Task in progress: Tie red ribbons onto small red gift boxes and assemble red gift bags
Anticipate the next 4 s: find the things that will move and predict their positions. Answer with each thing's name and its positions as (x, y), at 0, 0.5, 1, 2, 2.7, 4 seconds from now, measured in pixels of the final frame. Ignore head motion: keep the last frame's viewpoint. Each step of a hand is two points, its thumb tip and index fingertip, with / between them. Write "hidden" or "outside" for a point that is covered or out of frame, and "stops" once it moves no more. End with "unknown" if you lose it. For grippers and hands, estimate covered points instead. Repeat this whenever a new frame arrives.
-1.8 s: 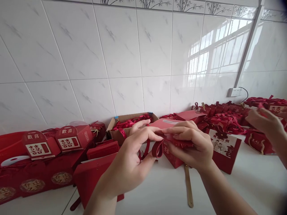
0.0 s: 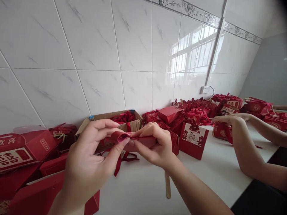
plain red gift bag with red loop handle: (137, 141) (169, 114) (192, 139) stops
tan handle strap: (168, 184) (168, 184) (168, 184) (162, 156) (126, 145) (134, 138)
right hand: (132, 141)/(141, 144) (173, 110)/(181, 112) (201, 101)/(204, 99) (171, 111)/(166, 109) (150, 128)/(144, 132) (135, 141)/(137, 143)

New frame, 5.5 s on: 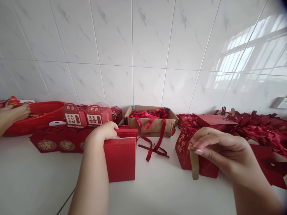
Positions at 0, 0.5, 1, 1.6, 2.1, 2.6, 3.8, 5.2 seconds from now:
tan handle strap: (195, 163) (177, 146) (181, 145) (183, 145) (187, 141) (188, 139) (189, 149) (158, 129)
red gift bag with wedding couple picture: (126, 133) (149, 123) (190, 136) (198, 139) (202, 135) (203, 133) (207, 130) (197, 135)
left hand: (119, 139)/(118, 135) (143, 117)/(137, 100) (177, 121)/(176, 115) (185, 125)/(188, 126) (184, 126)/(191, 126) (183, 126)/(191, 125) (189, 133)/(198, 131) unknown
right hand: (196, 150)/(198, 153) (189, 141)/(191, 142) (192, 134)/(196, 134) (193, 132)/(195, 130) (196, 131)/(198, 129) (198, 131)/(199, 129) (203, 131)/(231, 118) (194, 151)/(214, 148)

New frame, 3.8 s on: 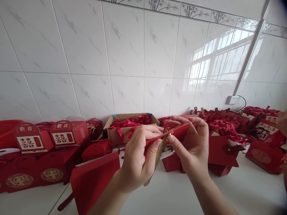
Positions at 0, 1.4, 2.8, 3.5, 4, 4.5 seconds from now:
tan handle strap: (158, 156) (130, 142) (153, 162) (152, 160) (148, 161) (151, 165)
red gift bag with wedding couple picture: (167, 137) (159, 143) (167, 136) stops
right hand: (170, 136)/(187, 122) (164, 156)/(175, 151) (166, 150)/(178, 148) (166, 150)/(175, 154) (166, 152)/(176, 160) (167, 150)/(176, 157)

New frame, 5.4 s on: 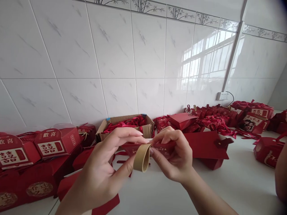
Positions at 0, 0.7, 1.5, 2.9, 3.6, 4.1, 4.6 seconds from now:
tan handle strap: (142, 157) (128, 135) hidden hidden hidden hidden hidden
red gift bag with wedding couple picture: (152, 148) (129, 178) (149, 153) hidden hidden (140, 157) (140, 157)
plain red gift bag: (72, 188) (84, 192) (90, 194) (146, 156) (157, 147) (164, 142) (164, 141)
left hand: (136, 154)/(140, 137) (131, 141)/(124, 130) (105, 169)/(105, 158) (141, 134)/(143, 129) (115, 125)/(115, 124) (130, 154)/(128, 154) (144, 158)/(142, 156)
right hand: (151, 150)/(162, 148) (138, 153)/(142, 148) (149, 139)/(149, 140) (157, 133)/(164, 121) (171, 124)/(174, 124) (182, 119)/(187, 119) (184, 118)/(188, 119)

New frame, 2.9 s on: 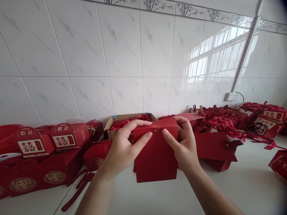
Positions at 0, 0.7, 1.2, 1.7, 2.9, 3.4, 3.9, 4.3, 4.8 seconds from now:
plain red gift bag: (156, 151) (167, 143) (174, 139) (174, 137) (174, 138) (175, 138) (175, 140) (171, 141) (166, 149)
tan handle strap: hidden hidden hidden hidden hidden hidden hidden (128, 138) (154, 167)
loose red satin ribbon: (133, 159) (133, 159) (133, 159) (133, 159) (133, 159) (133, 159) (135, 165) (137, 170) (137, 170)
left hand: (150, 131)/(152, 126) (125, 122)/(124, 121) (135, 150)/(133, 150) (149, 155)/(147, 153) (125, 154)/(121, 156) (122, 156)/(119, 155) unknown
right hand: (165, 130)/(173, 119) (179, 122)/(182, 122) (192, 117)/(196, 118) (193, 117)/(197, 118) (191, 117)/(195, 118) (191, 118)/(195, 118) (189, 119)/(192, 119) (174, 127)/(174, 122) (163, 140)/(153, 138)

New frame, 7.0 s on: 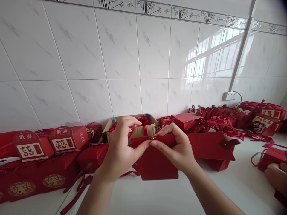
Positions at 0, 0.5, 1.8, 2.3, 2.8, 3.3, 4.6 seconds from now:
plain red gift bag: (156, 157) (162, 151) (161, 157) (159, 161) (161, 160) (159, 160) (166, 149)
tan handle strap: (152, 139) (155, 134) (133, 137) (137, 151) (144, 151) (144, 149) (149, 160)
left hand: (148, 138)/(141, 126) (147, 139)/(144, 131) (121, 130)/(119, 132) (140, 141)/(146, 135) (155, 146)/(158, 146) (155, 145)/(158, 148) (153, 151)/(160, 152)
right hand: (153, 142)/(161, 138) (165, 130)/(172, 129) (160, 146)/(168, 143) (157, 160)/(166, 157) (159, 156)/(168, 153) (159, 154)/(167, 154) (161, 150)/(158, 147)

